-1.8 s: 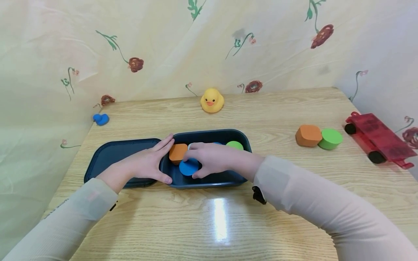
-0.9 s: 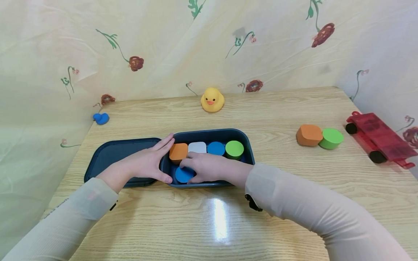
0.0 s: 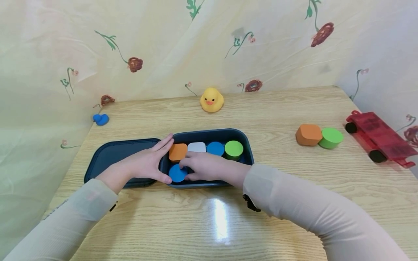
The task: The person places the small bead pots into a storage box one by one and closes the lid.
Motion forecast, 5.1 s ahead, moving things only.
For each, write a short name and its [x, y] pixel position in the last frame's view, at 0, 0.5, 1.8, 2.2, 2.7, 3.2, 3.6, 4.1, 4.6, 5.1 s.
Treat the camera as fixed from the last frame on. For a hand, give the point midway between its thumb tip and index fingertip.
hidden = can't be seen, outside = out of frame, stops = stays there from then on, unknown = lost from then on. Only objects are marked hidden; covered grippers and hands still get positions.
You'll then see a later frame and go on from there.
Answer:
square orange bead pot: [309, 135] [309, 135] [309, 135] [309, 135] [309, 135] [309, 135] [309, 135] [298, 131] [268, 128] [230, 143]
right hand: [189, 174] [206, 154] [281, 133] [299, 132] [309, 138] [312, 138] [312, 137] [301, 132] [272, 129] [233, 144]

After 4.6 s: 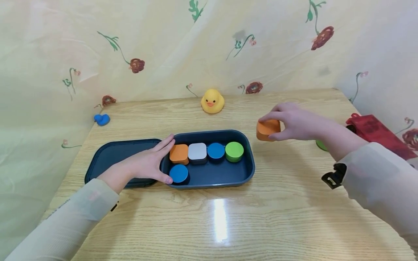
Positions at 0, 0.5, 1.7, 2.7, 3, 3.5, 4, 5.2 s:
square orange bead pot: [268, 130] [231, 144] [205, 170] [199, 171] stops
round green bead pot: [323, 144] [323, 144] [323, 144] [323, 144] [323, 144] [323, 144] [323, 144] [332, 143]
right hand: [272, 131] [234, 145] [207, 173] [206, 173] [206, 173] [238, 145] [276, 137] [335, 139]

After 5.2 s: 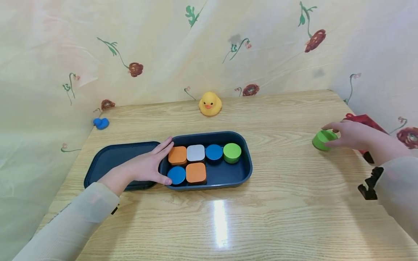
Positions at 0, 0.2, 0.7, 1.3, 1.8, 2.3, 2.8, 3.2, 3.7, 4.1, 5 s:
round green bead pot: [325, 140] [324, 140] [322, 139] [292, 134] [265, 130] [243, 137] [226, 154] [221, 166] [218, 170] stops
right hand: [330, 138] [329, 138] [326, 137] [294, 134] [268, 132] [246, 138] [228, 156] [223, 168] [220, 172] [218, 173] [221, 167]

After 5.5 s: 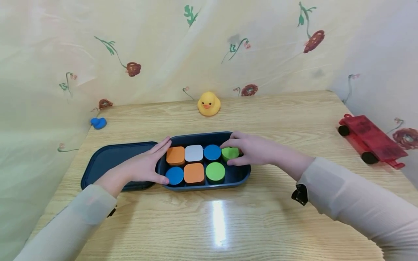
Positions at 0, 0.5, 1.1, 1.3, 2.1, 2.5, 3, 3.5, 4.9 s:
left hand: [177, 160] [161, 153] [139, 156] [132, 157] [115, 159] [116, 157] [119, 157] [113, 152] [105, 146]
right hand: [231, 157] [242, 152] [247, 152] [247, 152] [248, 155] stops

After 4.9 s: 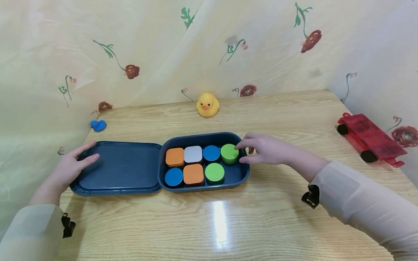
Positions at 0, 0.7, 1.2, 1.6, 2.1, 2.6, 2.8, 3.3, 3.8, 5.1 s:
dark blue storage box lid: [118, 167] [116, 163] [111, 145] [110, 123] [135, 106] [167, 100] [182, 99] [198, 97] [206, 97] [199, 105]
left hand: [104, 147] [100, 142] [90, 124] [84, 102] [106, 86] [140, 80] [151, 78] [166, 80] [172, 85] [164, 90]
right hand: [245, 156] [245, 152] [246, 143] [249, 134] [242, 116] [241, 90] [242, 84] [247, 75] [253, 71] [246, 85]

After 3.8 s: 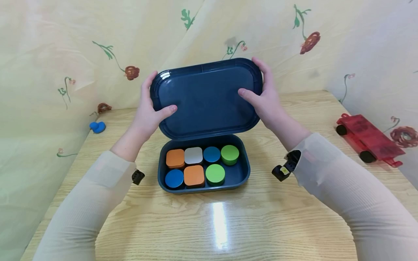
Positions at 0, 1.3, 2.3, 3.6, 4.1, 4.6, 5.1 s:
dark blue storage box lid: [207, 99] [200, 107] [206, 108] [206, 123] [206, 124] [205, 119] [206, 117]
left hand: [173, 87] [165, 92] [174, 97] [171, 111] [177, 116] [173, 116] [168, 111]
right hand: [253, 73] [246, 87] [253, 77] [262, 118] [261, 120] [253, 100] [252, 100]

